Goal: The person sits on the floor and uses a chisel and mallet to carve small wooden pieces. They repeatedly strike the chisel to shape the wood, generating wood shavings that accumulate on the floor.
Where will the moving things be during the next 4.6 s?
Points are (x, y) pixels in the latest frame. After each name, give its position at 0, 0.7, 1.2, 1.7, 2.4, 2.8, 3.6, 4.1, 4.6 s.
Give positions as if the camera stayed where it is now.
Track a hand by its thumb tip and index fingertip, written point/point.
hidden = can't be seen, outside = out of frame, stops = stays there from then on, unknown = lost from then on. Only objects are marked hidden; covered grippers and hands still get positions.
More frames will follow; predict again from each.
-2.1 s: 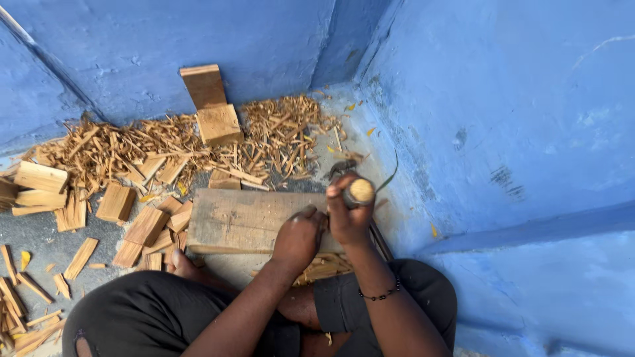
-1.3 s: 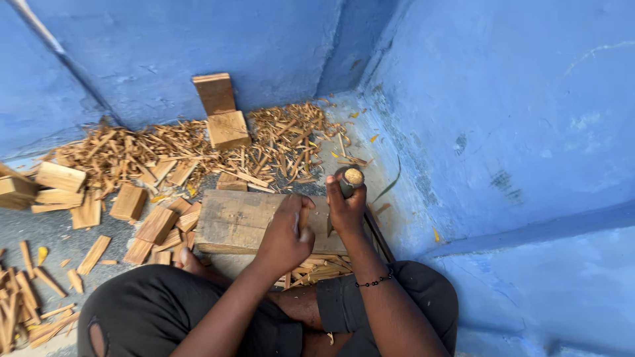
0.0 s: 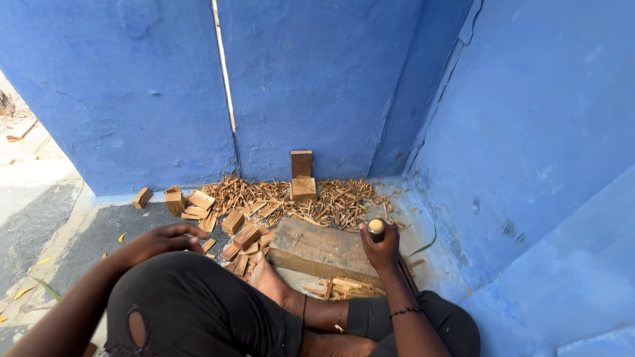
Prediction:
chisel with dark grip and wooden end: (376, 236) (421, 239) (416, 230) (311, 210) (318, 208) (358, 234) (439, 280) (455, 275) (429, 259)
left hand: (195, 240)/(204, 243) (193, 248)/(197, 268) (138, 253)/(147, 262) (258, 203)/(252, 205) (260, 177)/(257, 179) (274, 182)/(257, 189) outside/(269, 338) outside/(290, 326) (290, 350)/(299, 316)
right hand: (362, 225)/(369, 232) (411, 225)/(418, 230) (402, 221)/(407, 225) (300, 210)/(300, 212) (308, 193)/(311, 193) (350, 213)/(351, 213) (437, 252)/(439, 252) (452, 245)/(457, 250) (439, 237)/(441, 241)

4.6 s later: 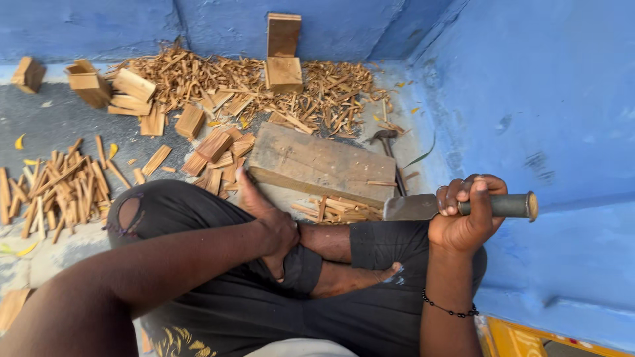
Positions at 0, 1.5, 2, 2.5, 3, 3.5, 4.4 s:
chisel with dark grip and wooden end: (460, 206) (422, 162) (453, 169) (434, 170) (391, 171) (393, 157) (390, 126)
small wooden piece: hidden (343, 182) (359, 277) (359, 280) (349, 178) (345, 169) (353, 167)
left hand: (277, 282)/(283, 241) (338, 195)/(363, 177) (385, 267)/(394, 267) (386, 267)/(398, 273) (346, 187)/(359, 171) (352, 167)/(356, 164) (353, 168)/(352, 167)
right hand: (481, 182)/(480, 185) (418, 137)/(423, 139) (460, 144)/(461, 148) (440, 151)/(442, 153) (390, 152)/(390, 155) (390, 139)/(393, 145) (376, 110)/(379, 121)

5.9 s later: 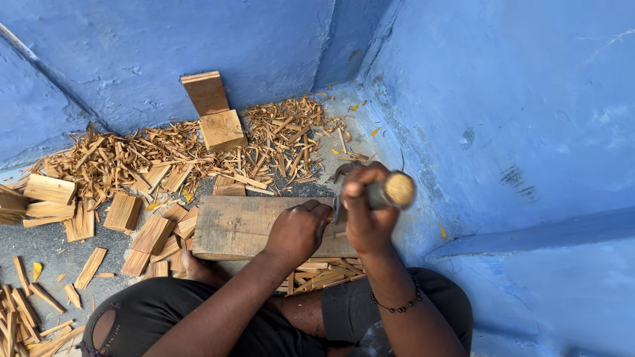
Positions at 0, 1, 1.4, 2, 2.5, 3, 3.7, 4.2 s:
chisel with dark grip and wooden end: (367, 197) (348, 189) (345, 195) (357, 190) (351, 189) (350, 189) (350, 193) (361, 195)
right hand: (348, 187)/(357, 193) (330, 173)/(339, 180) (329, 178)/(335, 189) (340, 171)/(350, 173) (332, 171)/(341, 181) (329, 172)/(338, 183) (332, 179)/(345, 179) (344, 180)/(350, 187)

